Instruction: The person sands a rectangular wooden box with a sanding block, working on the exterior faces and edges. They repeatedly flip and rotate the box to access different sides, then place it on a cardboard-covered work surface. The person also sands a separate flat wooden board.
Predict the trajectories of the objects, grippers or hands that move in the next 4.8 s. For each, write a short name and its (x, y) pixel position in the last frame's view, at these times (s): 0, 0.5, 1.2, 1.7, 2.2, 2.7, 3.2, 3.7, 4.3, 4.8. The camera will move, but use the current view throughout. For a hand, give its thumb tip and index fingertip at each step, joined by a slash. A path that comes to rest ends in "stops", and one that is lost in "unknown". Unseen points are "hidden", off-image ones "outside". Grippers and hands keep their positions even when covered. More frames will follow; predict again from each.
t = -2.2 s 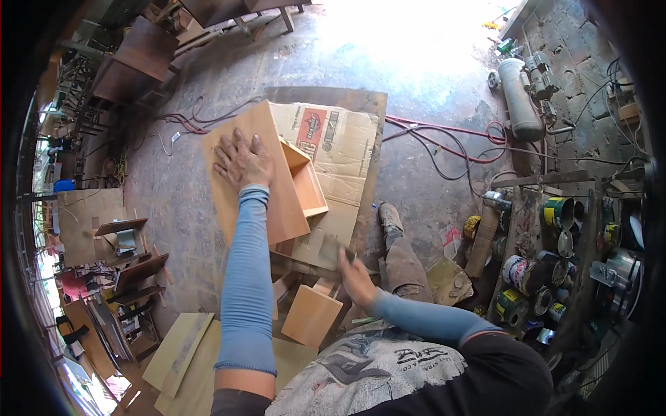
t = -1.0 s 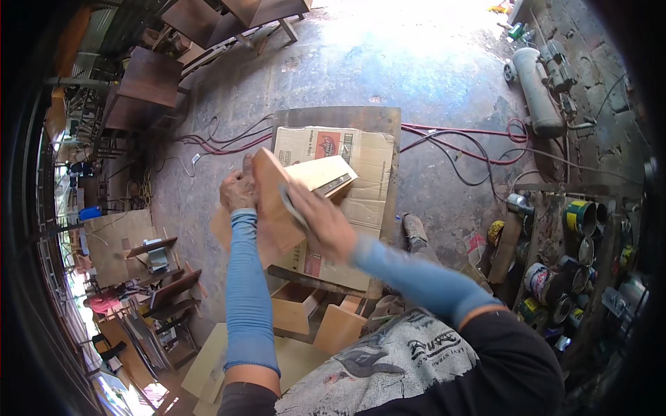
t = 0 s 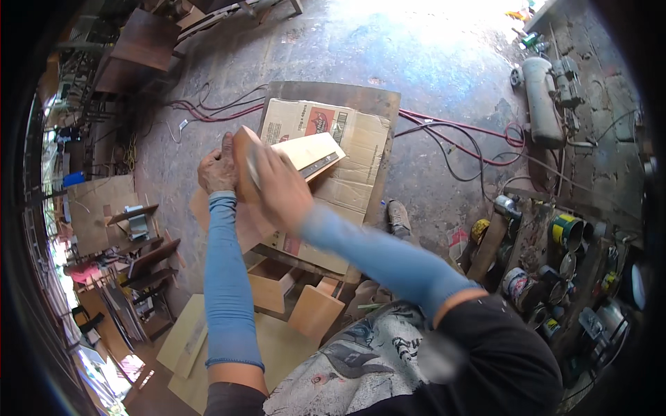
wooden drawer with wide front panel: (268, 182) (268, 232) (261, 249) (263, 252) (268, 251) (271, 250) (272, 237) (280, 224) (250, 250) (272, 242)
sanding block: (256, 166) (310, 210) (214, 192) (215, 185) (310, 291) (311, 282) (222, 155) (306, 224) (279, 225) (291, 246)
left hand: (225, 136)/(225, 161) (215, 213)/(201, 200) (235, 232)/(219, 220) (243, 226)/(223, 216) (238, 222)/(221, 212) (241, 219)/(223, 209) (248, 210)/(229, 200) (249, 209)/(231, 196) (236, 240)/(246, 206) (309, 261)/(283, 257)
right hand: (268, 197)/(264, 155) (314, 218)/(305, 204) (212, 198)/(221, 202) (215, 185)/(219, 191) (290, 273)/(293, 273) (300, 274)/(306, 281) (230, 179)/(231, 168) (356, 256)/(325, 259) (270, 216)/(273, 215) (266, 202)/(269, 185)

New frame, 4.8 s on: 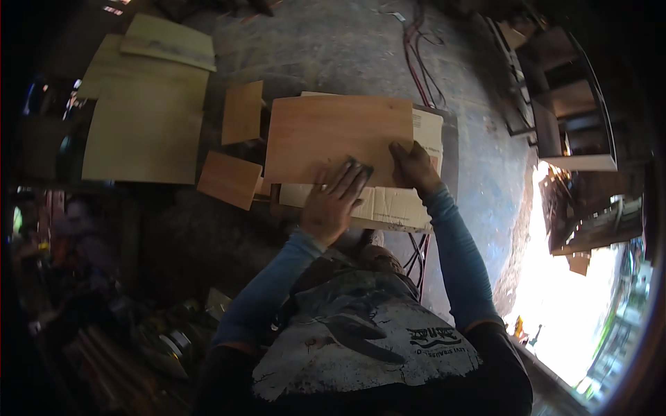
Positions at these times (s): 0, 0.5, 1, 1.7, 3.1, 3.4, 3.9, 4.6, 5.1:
wooden drawer with wide front panel: (339, 140) (353, 142) (355, 142) (357, 146) (348, 138) (355, 147) stops
sanding block: (358, 173) (308, 167) (332, 167) (285, 113) (336, 96) (384, 131) (404, 118) (378, 180) (447, 207)
left hand: (342, 190)/(345, 165) (316, 184)/(298, 164) (334, 182)/(316, 160) (324, 120)/(304, 105) (309, 71)/(321, 87) (350, 95)/(331, 109) (347, 92)/(333, 109) (348, 88)/(327, 103) (343, 94)/(324, 96)
right hand: (391, 142)/(399, 139) (407, 148)/(412, 135) (406, 150)/(412, 139) (404, 154)/(411, 140) (334, 104)/(346, 83) (355, 142)/(374, 121) (392, 121)/(415, 108) (361, 197)/(384, 175) (445, 200)/(443, 193)

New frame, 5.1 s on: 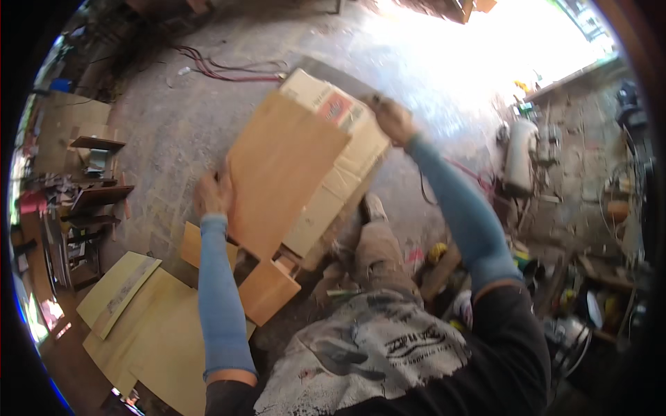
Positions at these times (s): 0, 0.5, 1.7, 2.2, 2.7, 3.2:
wooden drawer with wide front panel: (283, 172) (255, 215) (257, 174) (262, 172) (320, 209) (334, 235)
sanding block: (375, 103) (221, 204) (267, 174) (397, 264) (484, 321) (505, 381)
left hand: (225, 157)/(220, 176) (191, 190)/(202, 206) (171, 158)/(165, 149) (222, 76)/(213, 82) (336, 195)/(334, 182) (368, 215)/(377, 197)
right hand: (368, 102)/(360, 101) (245, 232)/(225, 195) (286, 191)/(272, 170) (365, 226)/(366, 221) (475, 331)/(482, 328) (499, 388)/(502, 390)

